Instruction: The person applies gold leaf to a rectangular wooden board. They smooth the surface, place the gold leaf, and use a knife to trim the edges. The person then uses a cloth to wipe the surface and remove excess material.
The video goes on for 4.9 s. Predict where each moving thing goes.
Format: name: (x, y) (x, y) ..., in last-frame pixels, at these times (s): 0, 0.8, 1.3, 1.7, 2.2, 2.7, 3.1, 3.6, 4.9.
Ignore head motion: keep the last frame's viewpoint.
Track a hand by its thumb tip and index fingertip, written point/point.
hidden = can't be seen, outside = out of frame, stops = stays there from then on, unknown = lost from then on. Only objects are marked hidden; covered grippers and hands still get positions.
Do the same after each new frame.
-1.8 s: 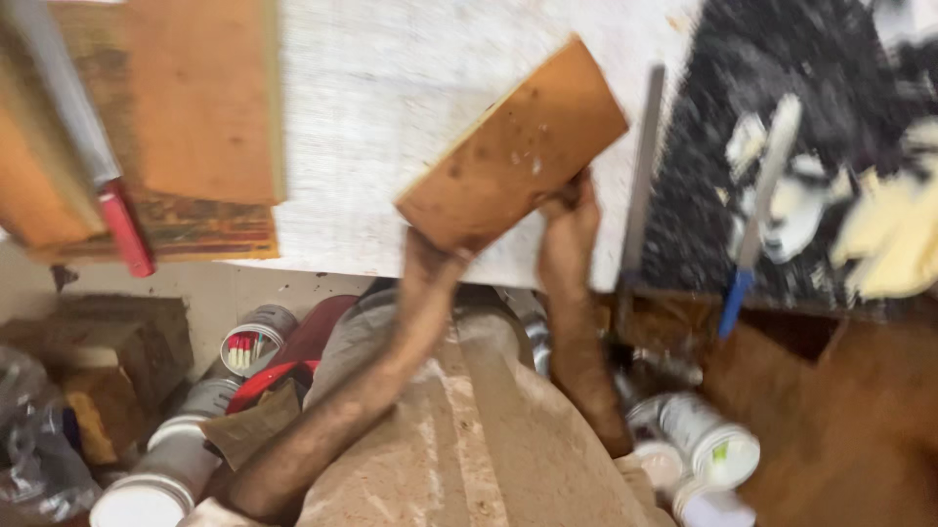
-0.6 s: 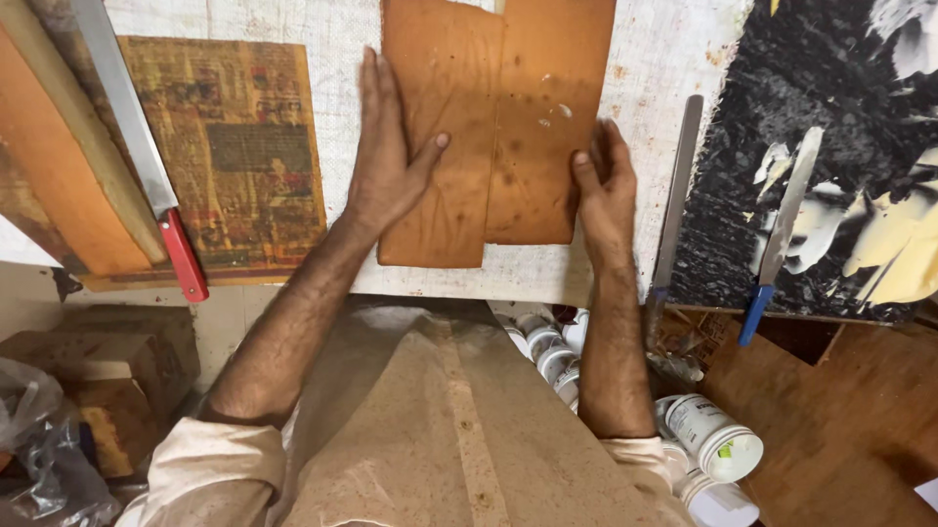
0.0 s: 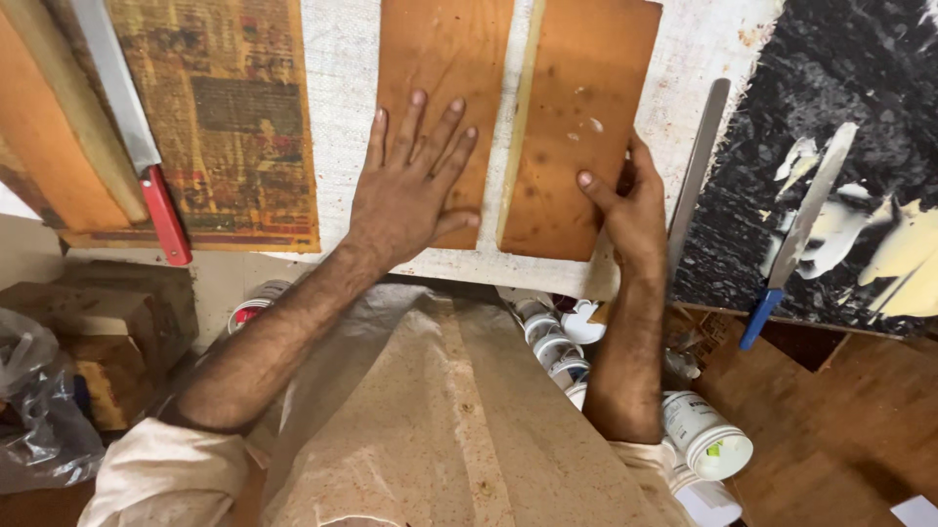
sponge cake slab with white specks: (577, 129) (552, 120) (539, 112) (560, 120) stops
plain sponge cake slab: (440, 114) (438, 109) (425, 102) (446, 102) stops
narrow sponge cake strip: (51, 124) (51, 124) (51, 124) (51, 124) (9, 39) (105, 123) (179, 103) (172, 95) (199, 106)
long red-handled knife: (125, 100) (125, 100) (125, 100) (125, 100) (64, 16) (281, 164) (329, 87) (234, 83) (234, 83)
greasy brown newspaper sheet: (205, 124) (205, 124) (205, 124) (205, 124) (205, 124) (205, 124) (205, 124) (131, 91) (261, 114)
left hand: (484, 220)/(473, 120) (495, 104)/(498, 36) (551, 106)/(521, 14) (499, 127)/(470, 39) (81, 99)/outside (101, 162)/(13, 89) (156, 135)/(4, 66) outside (46, 206)/(78, 172)
right hand: (581, 173)/(623, 117) (488, 114)/(530, 50) (541, 180)/(567, 121) (611, 205)/(621, 170) (107, 225)/(115, 173) (315, 332)/(332, 297) (312, 282)/(334, 251) (110, 149)/(170, 67) (135, 139)/(213, 75)

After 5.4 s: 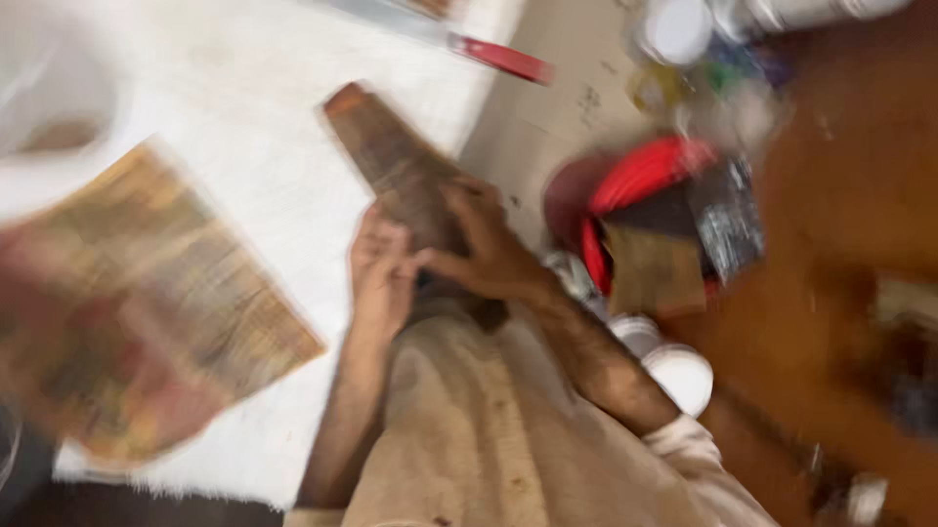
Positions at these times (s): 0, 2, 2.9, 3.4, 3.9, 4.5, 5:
narrow sponge cake strip: (410, 198) (631, 410) (729, 254) (746, 243) (746, 243) (752, 240) (811, 234)
greasy brown newspaper sheet: (410, 198) (624, 404) (727, 254) (746, 243) (746, 243) (752, 240) (811, 234)
cake in green-red printed paper: hidden (543, 495) (692, 270) (687, 253) (691, 254) (702, 255) (732, 247)
clear plastic cover bag: (728, 212) (728, 212) (728, 212) (734, 213) (756, 220) (736, 221) (748, 213)
left hand: (398, 233)/(380, 199) (657, 404)/(635, 388) (719, 265)/(729, 256) (752, 184)/(771, 185) (763, 190)/(773, 186) (716, 222)/(752, 227) (650, 263)/(662, 261)
right hand: (422, 259)/(436, 184) (551, 505)/(552, 488) (682, 268)/(674, 276) (680, 249)/(665, 262) (673, 251)/(666, 270) (676, 251)/(670, 265) (697, 251)/(688, 259)

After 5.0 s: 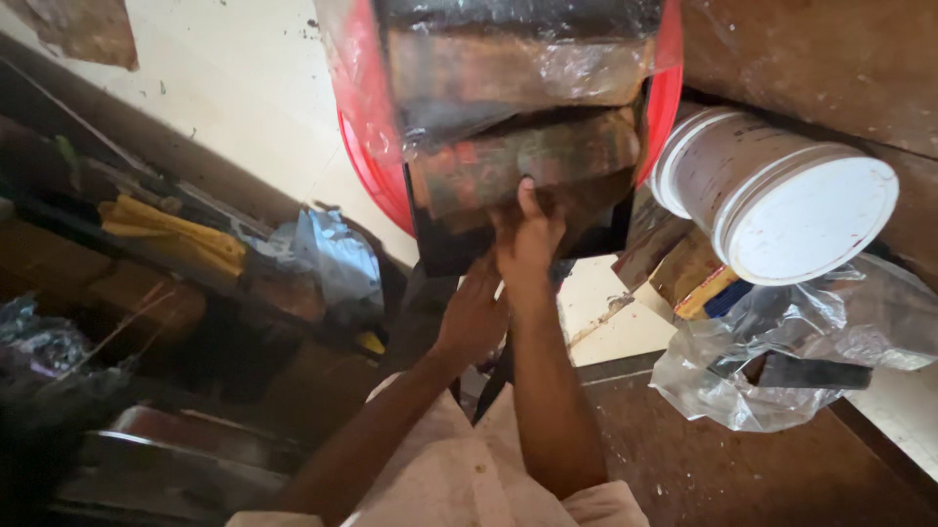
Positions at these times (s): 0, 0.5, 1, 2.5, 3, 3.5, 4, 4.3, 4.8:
cake in green-red printed paper: (525, 161) (512, 102) (523, 85) (523, 85) (523, 85) (523, 85) (523, 85) (523, 85) hidden
dark wrapped cake strip: (809, 373) (809, 373) (809, 373) (812, 492) (580, 264) (527, 138) stops
small brown greasy paper: (579, 202) (579, 202) (621, 191) (803, 386) (803, 386) (803, 386) (803, 386) (803, 386) (832, 389)
left hand: (508, 298)/(514, 273) (504, 263)/(504, 229) (535, 233)/(486, 143) (791, 430)/(802, 411) (472, 312)/(458, 271) (477, 306)/(464, 270) (483, 301)/(475, 265) (631, 372)/(638, 342) (770, 387)/(796, 360)
right hand: (523, 186)/(542, 173) (521, 108)/(559, 97) (633, 325)/(649, 304) (774, 515)/(773, 478) (558, 289)/(568, 255) (515, 146)/(523, 142) (571, 275)/(584, 248) (717, 424)/(722, 428) (752, 433)/(760, 428)

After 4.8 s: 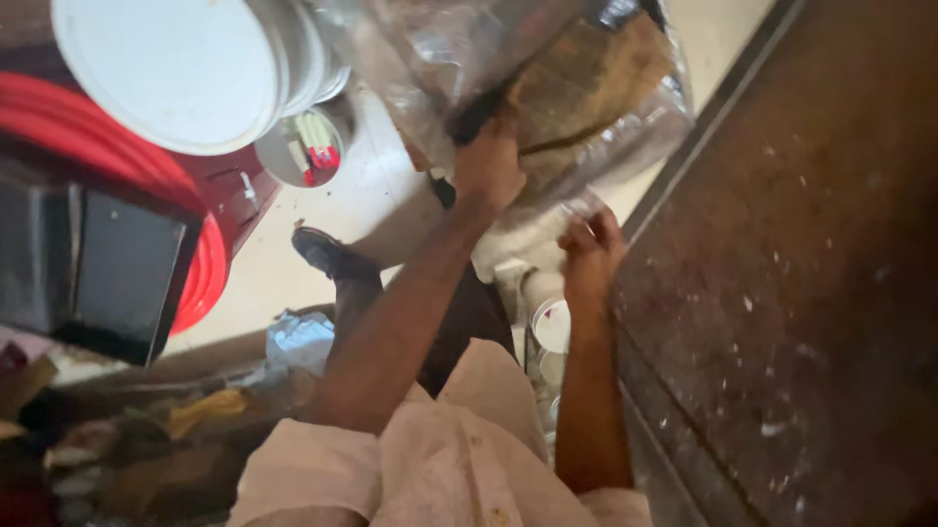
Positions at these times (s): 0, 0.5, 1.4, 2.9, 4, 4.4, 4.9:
cake in brown printed paper: hidden hidden hidden (578, 108) (665, 449) (269, 362) (125, 345)
crumpled clear plastic bag of cakes: (520, 110) (523, 115) (568, 135) (544, 119) (515, 169) stops
small brown greasy paper: (586, 85) (574, 81) (391, 87) (333, 19) (476, 54) stops
left hand: (515, 165)/(510, 108) (502, 163)/(498, 140) (359, 164)/(351, 160) (326, 185)/(317, 181) (550, 366)/(549, 315) (287, 351)/(289, 288) (131, 362)/(100, 348)
right hand: (574, 221)/(584, 205) (596, 236)/(592, 231) (562, 149)/(613, 92) (527, 56)/(555, 38) (654, 463)/(666, 408) (332, 349)/(348, 271) (149, 329)/(155, 304)

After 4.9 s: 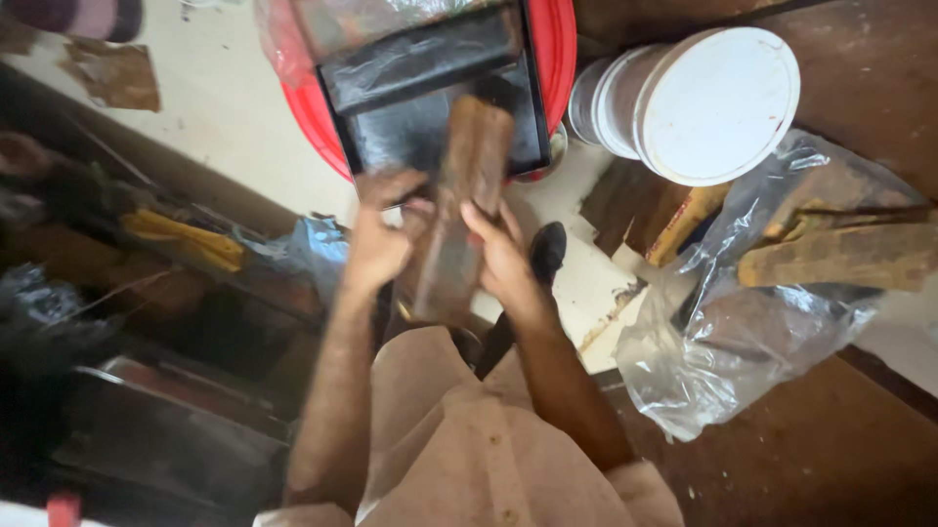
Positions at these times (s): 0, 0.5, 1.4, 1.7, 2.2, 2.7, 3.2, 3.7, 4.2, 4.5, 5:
cake in brown printed paper: (462, 208) (435, 101) stops
black baking tray: (425, 81) (425, 81) (425, 81) (425, 81) (425, 81) (425, 81) (409, 26) (463, 54) (472, 131) (466, 173) (461, 192)
clear plastic cover bag: (366, 22) (366, 22) (366, 22) (366, 22) (366, 22) (366, 22) (366, 22) outside (353, 50) (356, 158) (376, 244)
crumpled clear plastic bag of cakes: (762, 285) (762, 285) (718, 298) (734, 292) (798, 240) stops
small brown greasy paper: (843, 252) (843, 252) (843, 252) (843, 252) (849, 253) (558, 341) hidden hidden hidden hidden hidden
left hand: (415, 213)/(403, 180) (370, 200)/(351, 174) (674, 363)/(683, 347) (614, 381)/(620, 356) (545, 312)/(533, 288) (529, 318)/(492, 264) outside (333, 31)/(324, 10) (374, 171)/(384, 110) (447, 310)/(473, 281) (565, 291)/(606, 231)
right hand: (471, 208)/(472, 189) (431, 119)/(462, 110) (646, 406)/(651, 405) (617, 395)/(607, 394) (762, 237)/(764, 225) (618, 251)/(607, 233) (411, 204)/(414, 162) (471, 181)/(473, 169) (571, 226)/(575, 189) (587, 254)/(594, 218) (611, 254)/(611, 209)

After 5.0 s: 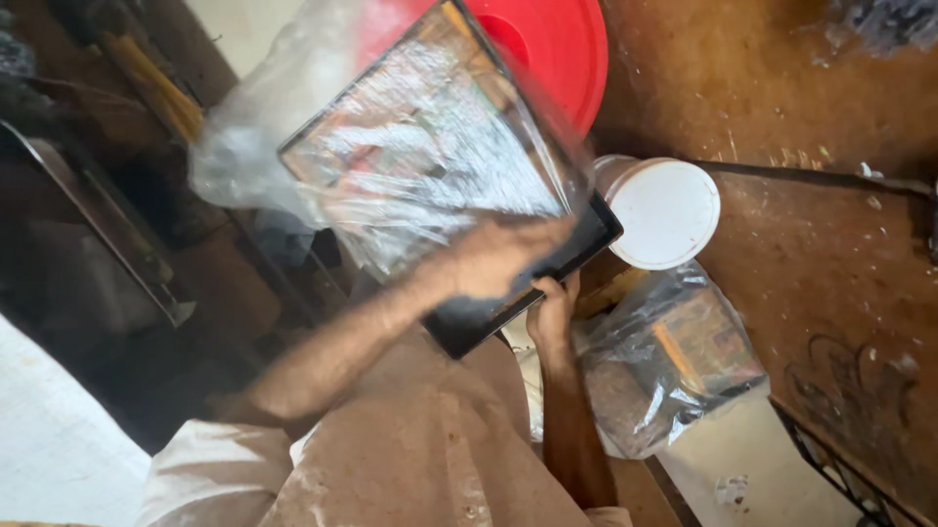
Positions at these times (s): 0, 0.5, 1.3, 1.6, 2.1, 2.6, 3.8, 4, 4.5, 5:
red and yellow newspaper sheet: outside outside outside outside outside (120, 519) outside outside hidden hidden
black baking tray: (451, 179) (447, 164) (493, 76) (447, 86) hidden hidden hidden hidden hidden hidden
clear plastic cover bag: (396, 154) (440, 196) (484, 93) (443, 93) hidden hidden hidden hidden hidden hidden
left hand: (515, 266)/(567, 231) (545, 398)/(601, 370) (453, 142)/(437, 131) (472, 182)/(450, 147) outside outside outside outside outside outside
right hand: (543, 281)/(558, 249) (531, 284)/(530, 270) (529, 244)/(526, 227) (518, 238)/(500, 228) outside outside outside outside outside outside

